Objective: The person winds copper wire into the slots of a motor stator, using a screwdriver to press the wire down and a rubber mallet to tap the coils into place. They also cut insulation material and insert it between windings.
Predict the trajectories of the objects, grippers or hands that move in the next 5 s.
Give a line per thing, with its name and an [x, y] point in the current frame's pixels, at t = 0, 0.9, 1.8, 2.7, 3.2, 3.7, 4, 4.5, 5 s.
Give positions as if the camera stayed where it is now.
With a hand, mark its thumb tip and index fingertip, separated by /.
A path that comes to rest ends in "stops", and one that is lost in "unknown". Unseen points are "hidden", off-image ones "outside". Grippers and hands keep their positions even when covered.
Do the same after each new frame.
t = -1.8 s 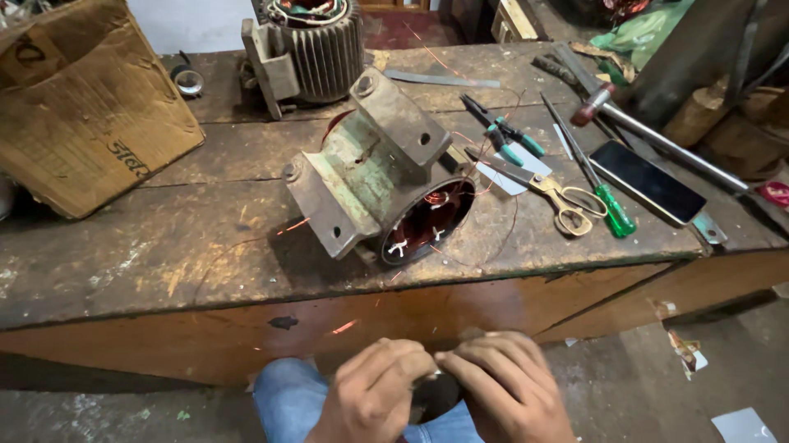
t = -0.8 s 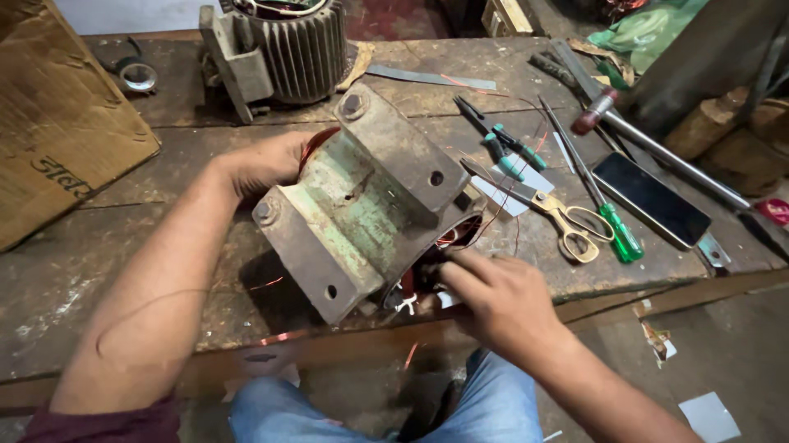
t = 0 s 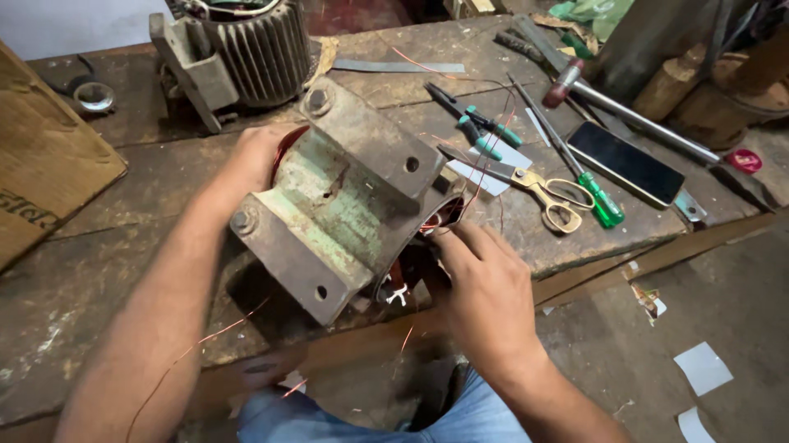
finned motor stator with bare copper coils: [351, 203] [352, 201] [351, 199] [350, 201] [350, 197] [357, 188] [355, 187] [346, 204] [349, 199]
left hand: [299, 155]/[311, 133] [294, 146]/[309, 133] [302, 158]/[317, 130] [298, 151]/[314, 135] [293, 150]/[301, 131] [305, 170]/[307, 143] [290, 167]/[289, 140] [281, 179]/[277, 148] [281, 175]/[277, 147]
right hand: [431, 266]/[432, 225] [422, 258]/[430, 226] [420, 262]/[420, 238] [413, 251]/[428, 231] [419, 248]/[426, 222] [427, 244]/[435, 225] [423, 240]/[432, 216] [421, 246]/[427, 224] [429, 252]/[428, 229]

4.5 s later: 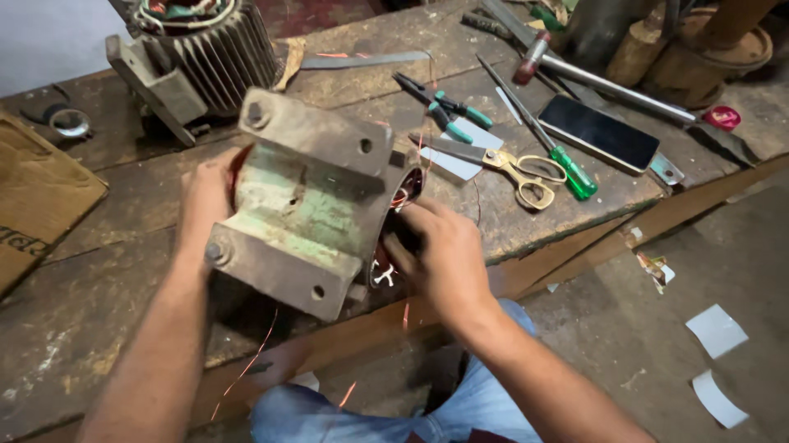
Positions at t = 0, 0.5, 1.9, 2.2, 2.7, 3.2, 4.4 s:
finned motor stator with bare copper coils: [316, 203] [318, 197] [358, 217] [316, 222] [289, 244] [298, 221] [303, 248]
left hand: [257, 184]/[251, 155] [258, 180]/[251, 153] [392, 258]/[314, 162] [280, 305]/[230, 242] [327, 337]/[310, 317] [346, 301]/[308, 278] [259, 319]/[170, 330]
right hand: [387, 236]/[391, 215] [396, 241]/[392, 219] [464, 206]/[448, 199] [445, 235]/[428, 217] [362, 332]/[336, 292] [356, 284]/[375, 282] [436, 261]/[435, 235]

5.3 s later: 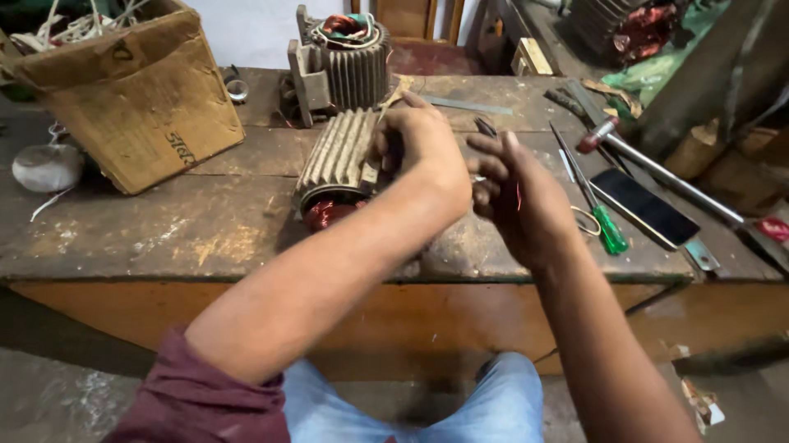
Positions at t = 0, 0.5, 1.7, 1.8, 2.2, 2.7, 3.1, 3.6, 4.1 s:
finned motor stator with bare copper coils: [351, 166] [361, 180] [364, 179] [365, 179] [359, 177] [365, 178] [362, 175] [377, 173] [378, 181]
left hand: [402, 152]/[403, 85] [314, 272]/[325, 239] [370, 284]/[365, 238] [364, 288]/[372, 252] [351, 280]/[366, 250] [354, 276]/[365, 248] [376, 257]/[364, 238] [300, 110]/[336, 138] [330, 150]/[348, 173]
right hand: [519, 130]/[477, 132] [357, 281]/[339, 233] [419, 272]/[400, 241] [427, 292]/[387, 254] [415, 272]/[396, 250] [411, 279]/[390, 245] [457, 249]/[458, 233] [482, 244]/[481, 241] [492, 264]/[487, 260]

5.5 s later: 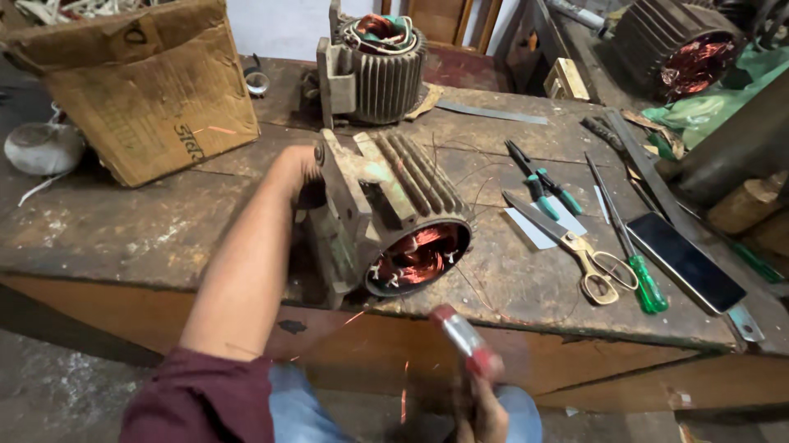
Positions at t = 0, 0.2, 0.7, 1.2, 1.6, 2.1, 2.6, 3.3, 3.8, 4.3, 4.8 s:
red-tipped mallet with steel handle: [469, 363] [493, 378] [490, 361] [503, 317] [430, 309] [500, 344] [510, 337] [529, 373] [467, 361] [469, 411] [436, 322]
left hand: [357, 175]/[357, 177] [363, 179]/[367, 180] [369, 184]/[377, 183] [369, 182]/[373, 182] [372, 176]/[380, 166] [366, 173]/[374, 174] [342, 174]/[357, 164] [404, 283]/[363, 212] [387, 289]/[340, 214] [367, 283]/[323, 200] [382, 301]/[315, 212]
right hand: [465, 384]/[473, 361] [447, 373]/[452, 361] [470, 368]/[476, 337] [470, 356]/[488, 316] [426, 353]/[436, 307] [479, 370]/[506, 332] [509, 364]/[513, 326] [540, 434]/[556, 392] [491, 363]/[466, 351] [489, 392]/[479, 390] [435, 358]/[442, 316]

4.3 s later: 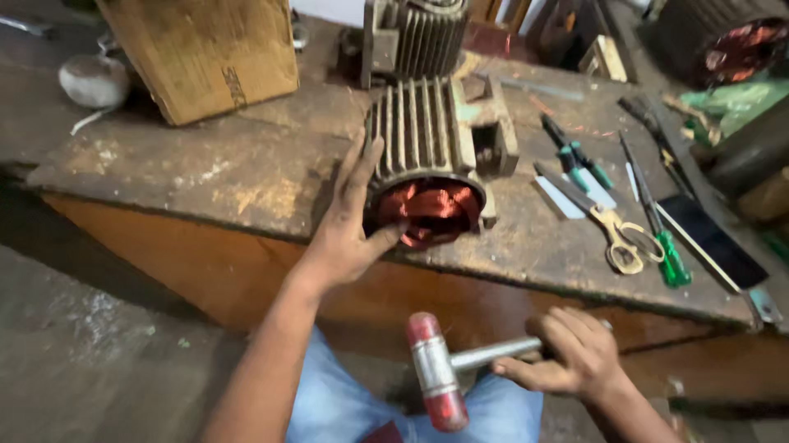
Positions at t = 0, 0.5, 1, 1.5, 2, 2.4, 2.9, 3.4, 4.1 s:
finned motor stator with bare copper coils: [432, 160] [431, 161] [429, 156] [431, 153] [429, 156] [405, 164] [420, 143] [408, 144] [408, 144]
red-tipped mallet with steel handle: [493, 354] [459, 281] [551, 302] [578, 240] stops
left hand: [405, 228]/[374, 140] [417, 248]/[367, 151] [414, 242]/[394, 209] [414, 239]/[410, 215] [394, 234]/[379, 228] [336, 113]/[350, 85] [370, 76]/[380, 122] [450, 275]/[432, 259] [403, 224]/[352, 189]
right hand: [512, 342]/[505, 336] [455, 314]/[466, 276] [555, 319]/[560, 293] [444, 273]/[445, 233] [443, 274]/[435, 243] [563, 238]/[570, 214] [528, 233]/[570, 185] [466, 320]/[456, 293] [395, 371]/[383, 334]

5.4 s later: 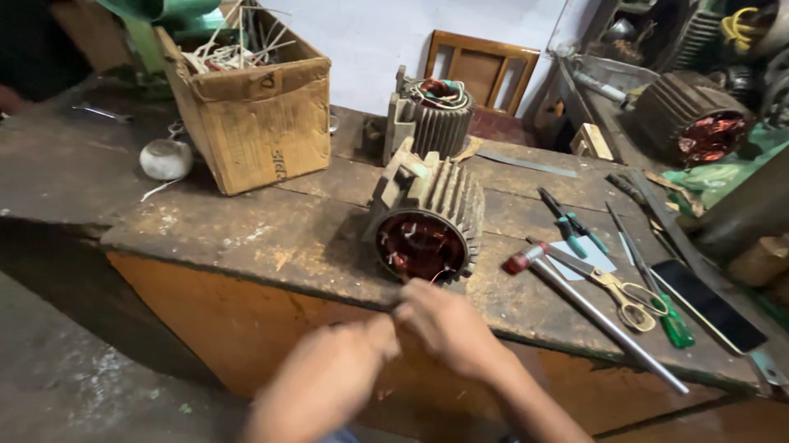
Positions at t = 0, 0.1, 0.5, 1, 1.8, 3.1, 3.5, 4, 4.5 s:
left hand: [377, 342]/[376, 337] [368, 275]/[380, 274] [392, 253]/[401, 251] [417, 238]/[421, 225] [373, 290]/[371, 273] [425, 316]/[417, 312] [397, 170]/[393, 173] [417, 156]/[387, 153] [407, 216]/[387, 205]
right hand: [393, 311]/[393, 301] [411, 284]/[392, 280] [443, 290]/[414, 293] [423, 279]/[421, 273] [434, 335]/[424, 279] unknown

